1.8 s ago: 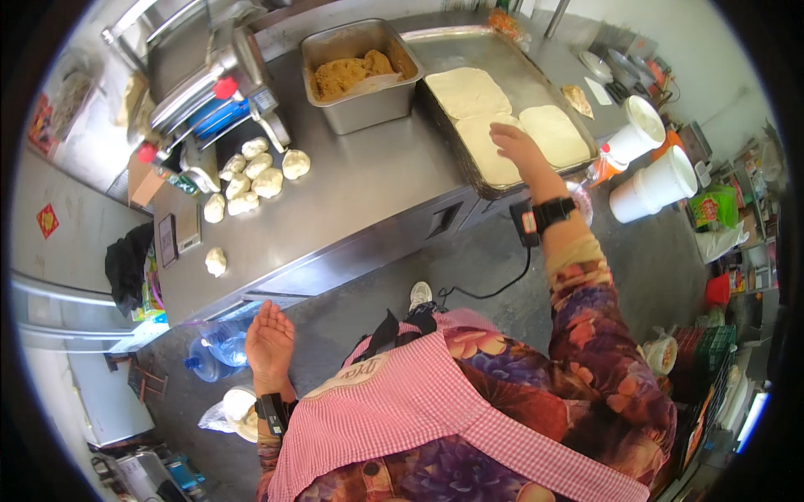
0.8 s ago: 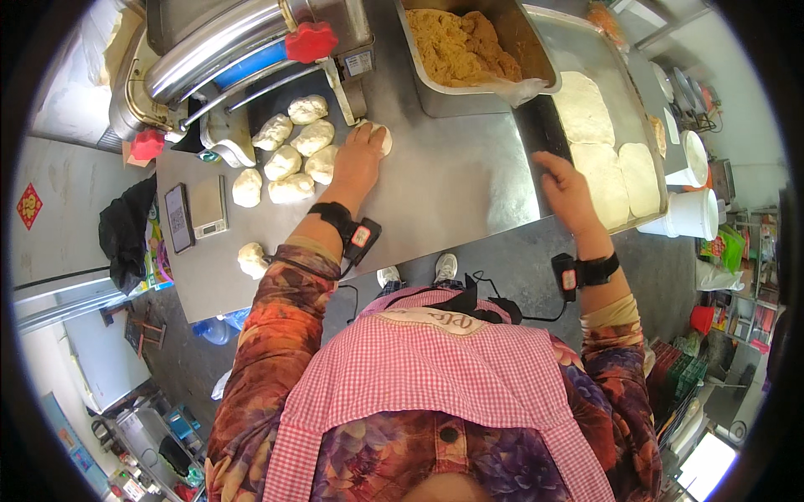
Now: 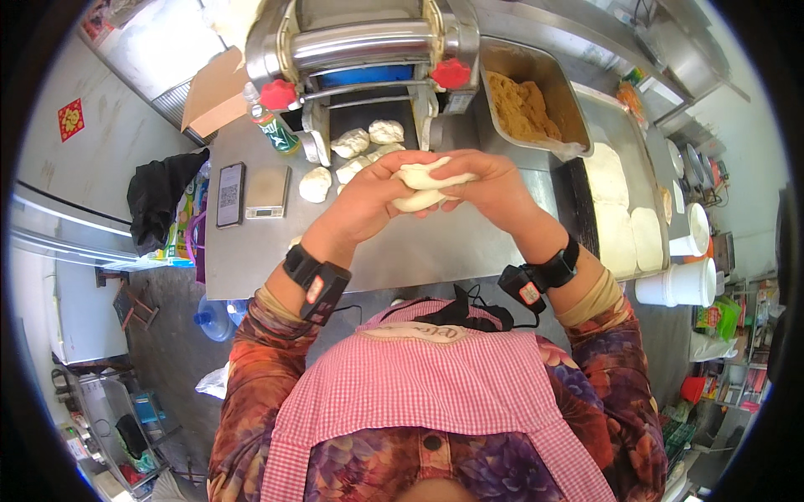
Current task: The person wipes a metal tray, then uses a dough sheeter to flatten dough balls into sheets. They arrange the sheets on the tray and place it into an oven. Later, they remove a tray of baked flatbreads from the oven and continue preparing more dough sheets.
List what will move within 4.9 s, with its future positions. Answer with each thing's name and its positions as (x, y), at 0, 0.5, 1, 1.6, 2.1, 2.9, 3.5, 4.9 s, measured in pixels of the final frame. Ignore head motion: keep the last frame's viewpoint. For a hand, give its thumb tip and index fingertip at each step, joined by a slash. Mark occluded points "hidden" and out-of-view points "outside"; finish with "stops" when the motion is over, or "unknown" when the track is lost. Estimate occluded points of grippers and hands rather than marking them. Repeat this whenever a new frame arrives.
white dough piece: (425, 184) (392, 147) (363, 66) (360, 24) (374, 15) (363, 101) (375, 136) (652, 197)
left hand: (414, 175)/(432, 156) (372, 152)/(379, 130) (320, 82)/(329, 61) (311, 42)/(323, 33) (351, 50)/(362, 25) (345, 114)/(341, 97) (353, 174)/(356, 152) (638, 167)/(632, 160)
right hand: (445, 188)/(429, 155) (419, 148)/(401, 126) (407, 60)/(389, 51) (406, 28)/(400, 22) (477, 111)/(461, 76) (396, 113)/(390, 99) (413, 158)/(401, 130) (676, 197)/(666, 186)

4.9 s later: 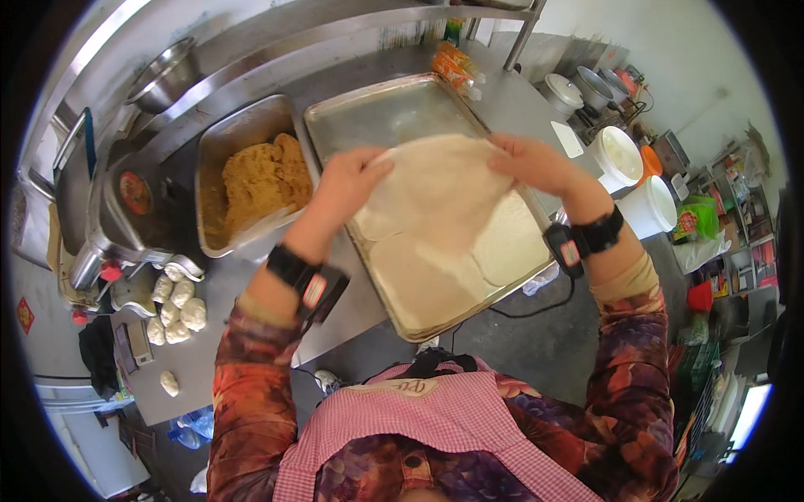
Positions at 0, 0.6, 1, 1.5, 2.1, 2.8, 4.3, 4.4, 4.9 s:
white dough piece: (440, 195) (460, 162) stops
white dough piece: (193, 314) (193, 314) (193, 314) (193, 314) (193, 314) (193, 314) (201, 306) (201, 304) (211, 344)
left hand: (388, 170)/(388, 161) (450, 213)/(459, 201) (422, 197)/(422, 180) (445, 219)/(447, 193) (426, 246)/(422, 212) (330, 324)/(325, 298) (209, 319)/(199, 298) (207, 314)/(202, 295) (216, 350)/(218, 337)
right hand: (487, 170)/(470, 160) (507, 194)/(493, 179) (428, 177)/(425, 149) (469, 226)/(457, 199) (467, 227)/(463, 199) (394, 251)/(391, 222) (423, 233)/(422, 207) (389, 256)/(386, 229) (246, 341)/(235, 319)

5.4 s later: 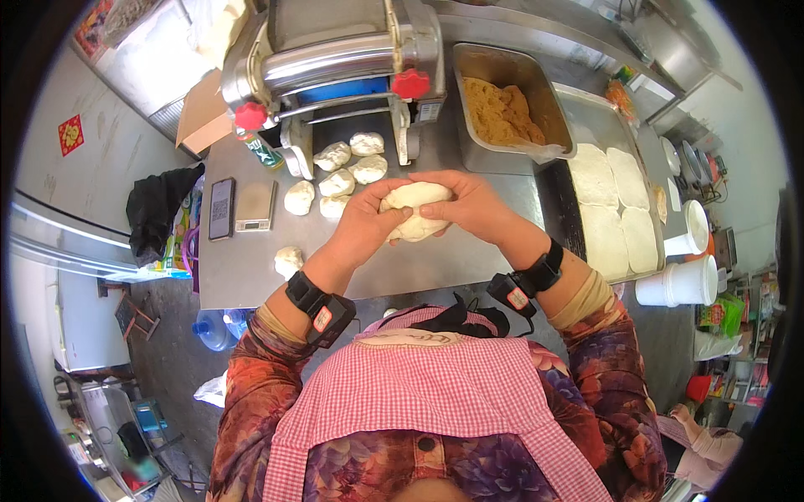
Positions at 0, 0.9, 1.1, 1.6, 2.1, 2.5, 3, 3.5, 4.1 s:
white dough piece: (416, 210) (361, 154) (341, 124) (333, 37) (351, 34) (347, 31) (341, 105) (337, 141) (364, 152)
left hand: (412, 213)/(412, 187) (358, 162)/(361, 137) (308, 129)/(315, 107) (289, 47)/(300, 37) (318, 66)/(329, 41) (332, 64)/(338, 34) (320, 104)/(320, 100) (325, 164)/(319, 149) (344, 213)/(339, 184)
right hand: (421, 212)/(410, 180) (372, 164)/(364, 139) (379, 120)/(368, 104) (375, 35)/(368, 23) (428, 63)/(404, 47) (460, 142)/(439, 132) (387, 161)/(382, 142) (371, 139)/(362, 122) (424, 180)/(407, 153)

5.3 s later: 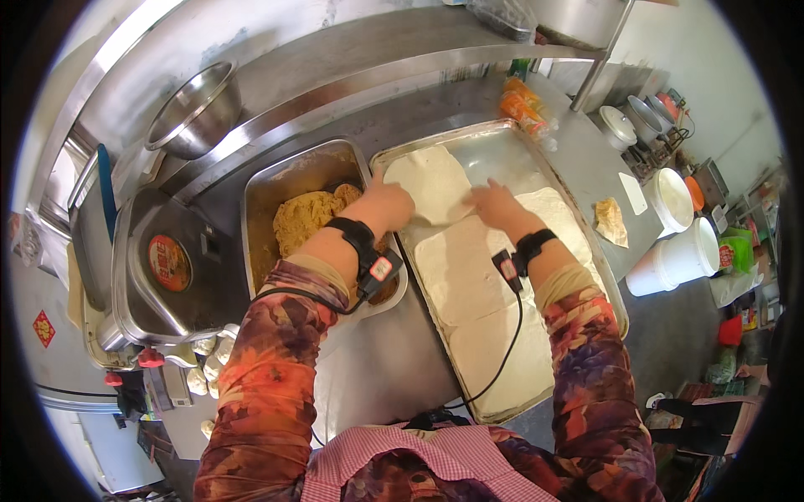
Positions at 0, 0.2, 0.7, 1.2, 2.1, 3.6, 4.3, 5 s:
white dough piece: (197, 382) (197, 382) (197, 382) (226, 387) (228, 445) (103, 286) (114, 299) (163, 318)
left hand: (399, 210)/(404, 207) (411, 232)/(417, 225) (272, 401)/(282, 391) (238, 388)/(233, 374) (243, 430)/(223, 411) (100, 292)/(98, 275) (126, 319)/(126, 285) (161, 314)/(162, 307)
right hand: (475, 200)/(461, 192) (459, 221)/(449, 204) (466, 231)/(459, 211) (408, 356)/(405, 325) (245, 426)/(241, 408) (119, 266)/(118, 255) (144, 372)/(129, 372) (214, 376)/(205, 363)

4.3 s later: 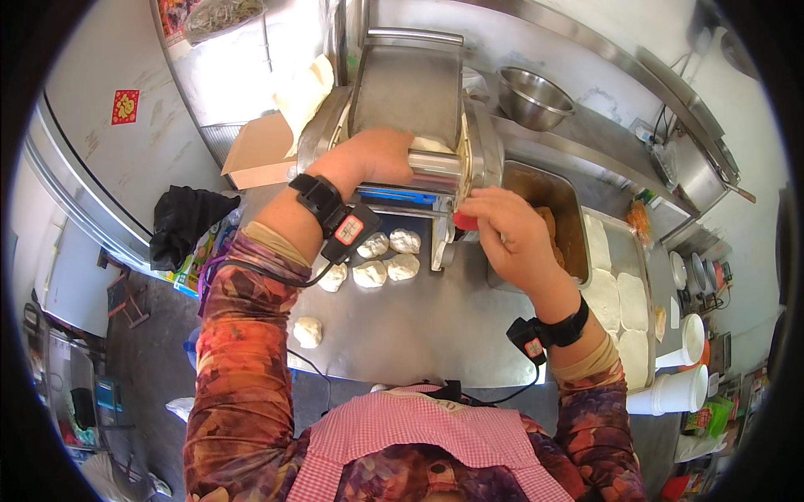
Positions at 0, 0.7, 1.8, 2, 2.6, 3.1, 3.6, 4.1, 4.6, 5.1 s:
white dough piece: (427, 144) (395, 197) (403, 265) (417, 281) (623, 354) (663, 263) stops
metal baking tray: (618, 297) (618, 297) (618, 297) (618, 297) (618, 297) (618, 297) (627, 310) (610, 314) (620, 340) (613, 328)
left hand: (401, 168)/(408, 144) (376, 193)/(377, 188) (378, 306)/(382, 282) (390, 327)/(400, 306) (591, 329)/(591, 325) (605, 285)/(601, 271) (559, 378)/(546, 383) (531, 351)/(526, 350) (453, 220)/(456, 197) (449, 206)/(454, 181)
right hand: (483, 222)/(468, 210) (426, 275)/(418, 260) (439, 301)/(430, 273) (460, 314)/(448, 281) (650, 352)/(634, 332) (652, 293)/(660, 275) (641, 355)/(644, 349) (651, 370)/(651, 366) (627, 417)/(623, 412) (602, 402)/(599, 399)

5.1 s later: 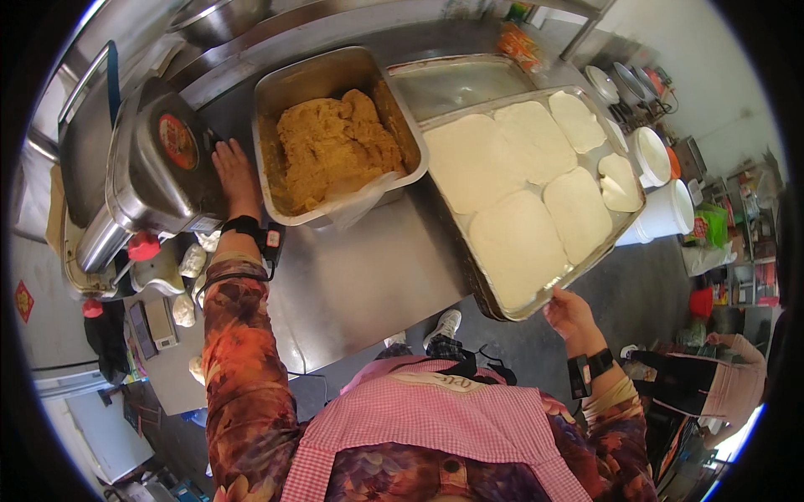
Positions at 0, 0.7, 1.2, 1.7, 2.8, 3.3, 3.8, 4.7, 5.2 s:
white dough piece: (577, 122) (577, 122) (577, 122) (577, 122) (577, 122) (577, 122) (573, 138) (581, 128) (580, 142)
white dough piece: (619, 182) (619, 182) (639, 210) (653, 213) (645, 212) (616, 208) (607, 208) stops
left hand: (241, 166)/(229, 139) (260, 213)/(250, 186) (484, 263)/(475, 251) (594, 188)/(590, 176) (601, 257)/(602, 238) (570, 180)/(563, 176) (564, 153)/(559, 155) (575, 93)/(568, 89) (574, 163)/(575, 160)
right hand: (555, 288)/(550, 284) (602, 271)/(596, 266) (615, 187)/(611, 178) (626, 195)/(624, 192) (632, 234)/(623, 228) (605, 178)/(601, 170) (605, 153)/(602, 151) (608, 103)/(604, 100) (608, 166)/(602, 163)

